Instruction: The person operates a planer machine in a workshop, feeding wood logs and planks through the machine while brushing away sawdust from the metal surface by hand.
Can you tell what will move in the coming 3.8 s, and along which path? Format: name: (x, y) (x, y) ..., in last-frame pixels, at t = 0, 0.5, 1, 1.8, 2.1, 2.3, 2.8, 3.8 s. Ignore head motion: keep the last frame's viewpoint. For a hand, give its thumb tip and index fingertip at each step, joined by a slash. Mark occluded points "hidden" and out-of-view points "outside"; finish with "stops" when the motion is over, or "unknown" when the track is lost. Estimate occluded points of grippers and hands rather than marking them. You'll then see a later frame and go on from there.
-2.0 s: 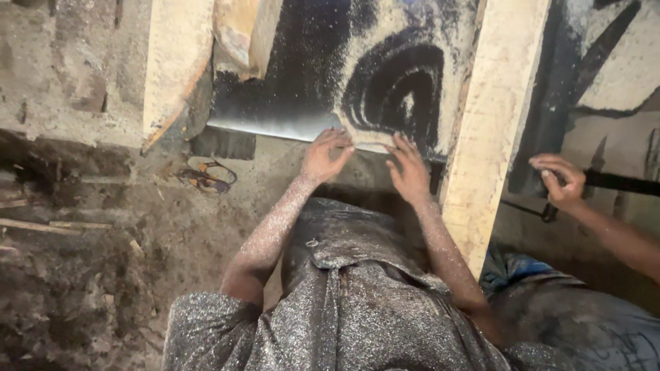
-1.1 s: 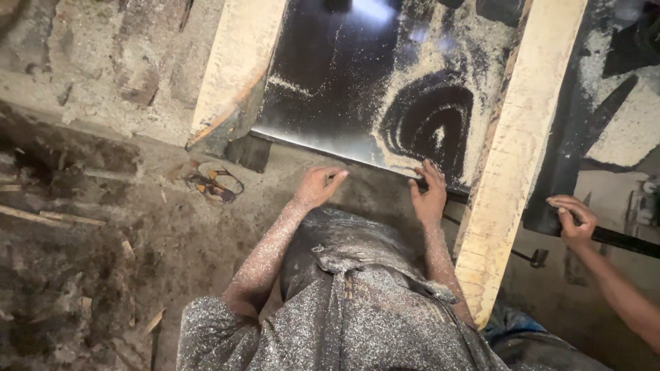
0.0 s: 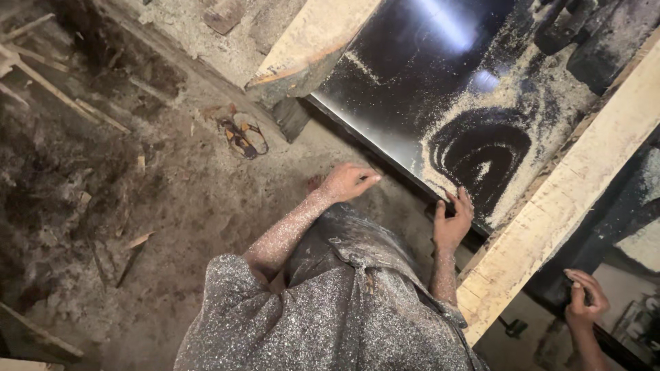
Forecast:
left hand: (377, 181)/(376, 176) (374, 177)/(371, 173) (382, 167)/(380, 161) (427, 81)/(416, 61) (426, 111)/(410, 102) (404, 152)/(405, 132) (402, 133)/(397, 129) (392, 124)/(385, 125)
right hand: (441, 202)/(447, 193) (442, 206)/(449, 197) (448, 205)/(465, 195) (451, 201)/(462, 196) (453, 198)/(460, 192) (448, 199)/(455, 192) (446, 199)/(452, 192) (447, 193)/(455, 184)

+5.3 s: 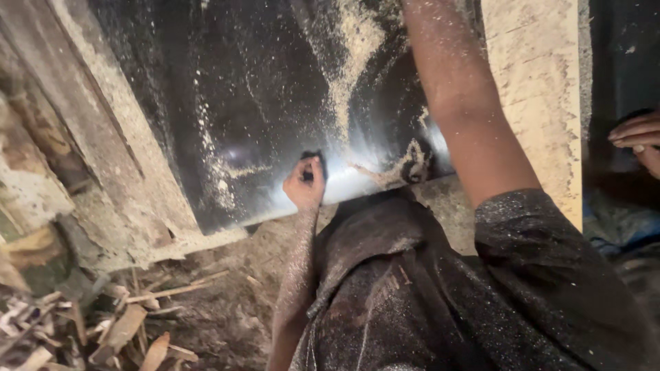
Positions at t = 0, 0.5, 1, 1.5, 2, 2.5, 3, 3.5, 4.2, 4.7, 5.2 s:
wedge-shaped wood offcut: hidden (389, 66) (398, 182) (415, 258) hidden hidden hidden hidden hidden hidden hidden
long pale wooden plank: hidden (242, 77) (232, 138) (193, 194) outside (376, 189) (395, 158) (503, 116) stops
left hand: (315, 159)/(313, 160) (245, 181)/(254, 180) (274, 161)/(212, 151) (302, 197)/(282, 184) (392, 256)/(389, 232) (387, 265)/(388, 250) (374, 207)/(377, 194) (367, 187)/(362, 167) (279, 126)/(273, 122) (280, 99)/(277, 106) (277, 96)/(279, 106)

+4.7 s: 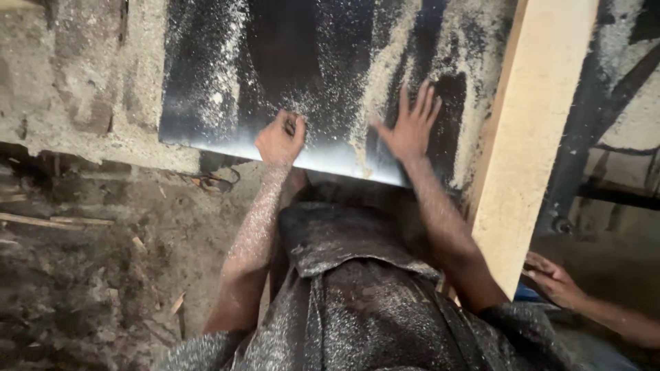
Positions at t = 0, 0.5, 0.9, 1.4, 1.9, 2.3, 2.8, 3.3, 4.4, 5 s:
left hand: (301, 115)/(294, 121) (300, 112)/(295, 121) (309, 117)/(303, 122) (310, 120)/(305, 125) (312, 123)/(308, 128) (316, 120)/(308, 126) (319, 123)/(311, 131) (334, 125)/(325, 126) (321, 120)/(317, 119) (292, 128)/(285, 139)
right hand: (371, 119)/(409, 82) (326, 116)/(334, 77) (409, 146)/(412, 132) (423, 144)/(425, 136) (431, 144)/(431, 137) (430, 144)/(433, 133) (435, 145)/(436, 139) (433, 148)/(436, 139) (401, 144)/(405, 132) (384, 144)/(389, 131)

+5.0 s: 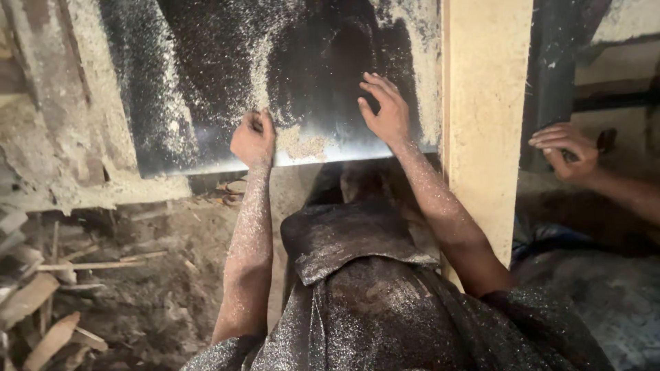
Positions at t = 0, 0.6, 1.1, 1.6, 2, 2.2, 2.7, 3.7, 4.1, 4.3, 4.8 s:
thick squared log: hidden hidden hidden outside outside (317, 57) (331, 53) (344, 32) (346, 39) (347, 44) (336, 57)
left hand: (265, 111)/(262, 124) (263, 100)/(259, 115) (265, 103)/(262, 118) (277, 107)/(271, 123) (261, 55)/(256, 50) (276, 18)/(259, 7) (327, 26)/outside (337, 45)/(290, 20) (340, 55)/(296, 26) (342, 61)/(300, 34) (327, 81)/(281, 59)
right hand: (361, 101)/(362, 86) (368, 104)/(368, 89) (368, 103)/(369, 86) (370, 95)/(372, 80) (361, 45)/(357, 35) (343, 28)/(339, 21) (343, 39)/(364, 16) (353, 60)/(371, 33) (355, 67)/(373, 45) (357, 73)/(373, 57) (349, 91)/(364, 72)

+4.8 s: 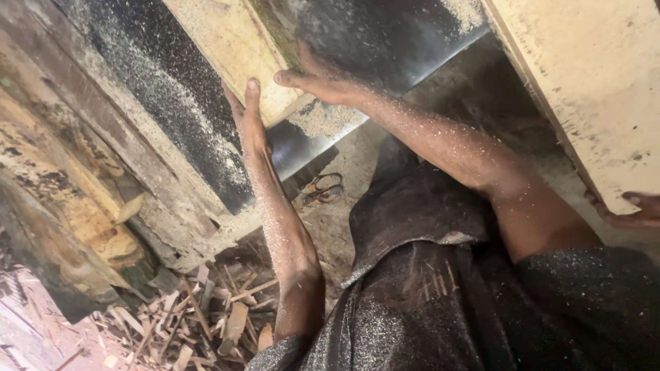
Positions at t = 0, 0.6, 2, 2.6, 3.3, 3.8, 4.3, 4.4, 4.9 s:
thick squared log: (242, 57) (239, 90) hidden hidden hidden hidden hidden hidden hidden
left hand: (255, 82)/(222, 82) (258, 124)/(229, 116) (163, 10)/outside (175, 291)/(184, 282) (230, 137)/(215, 133) (233, 128)/(219, 121) (226, 111)/(207, 108) (221, 110)/(203, 108) (234, 108)/(214, 108)
right hand: (279, 76)/(302, 33) (283, 120)/(302, 71) (353, 41)/(365, 41) (351, 34)/(361, 37) (335, 43)/(341, 36) (325, 19)/(334, 16) (316, 14)/(326, 12) (317, 14)/(328, 13) (321, 11)/(331, 8)

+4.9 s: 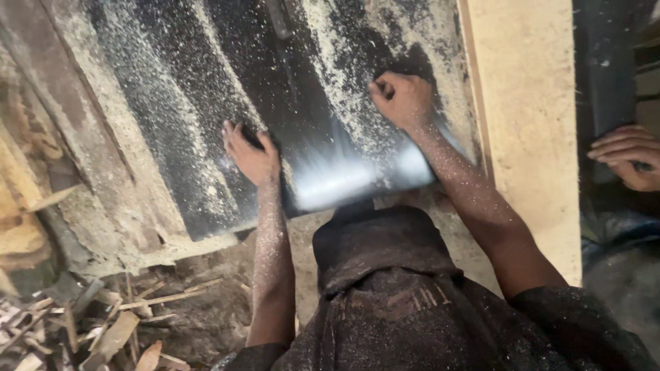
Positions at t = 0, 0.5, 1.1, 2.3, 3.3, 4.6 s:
thick squared log: hidden (289, 45) (305, 28) (312, 41) (279, 127) (398, 150)
left hand: (259, 130)/(238, 122) (253, 35)/(230, 29) (293, 17)/outside (301, 33)/(265, 31) (281, 153)/(250, 135) (238, 92)/(232, 85)
right hand: (372, 86)/(379, 87) (323, 18)/(326, 2) (323, 13)/outside (336, 40)/outside (310, 166)/(322, 118) (453, 175)/(440, 167)

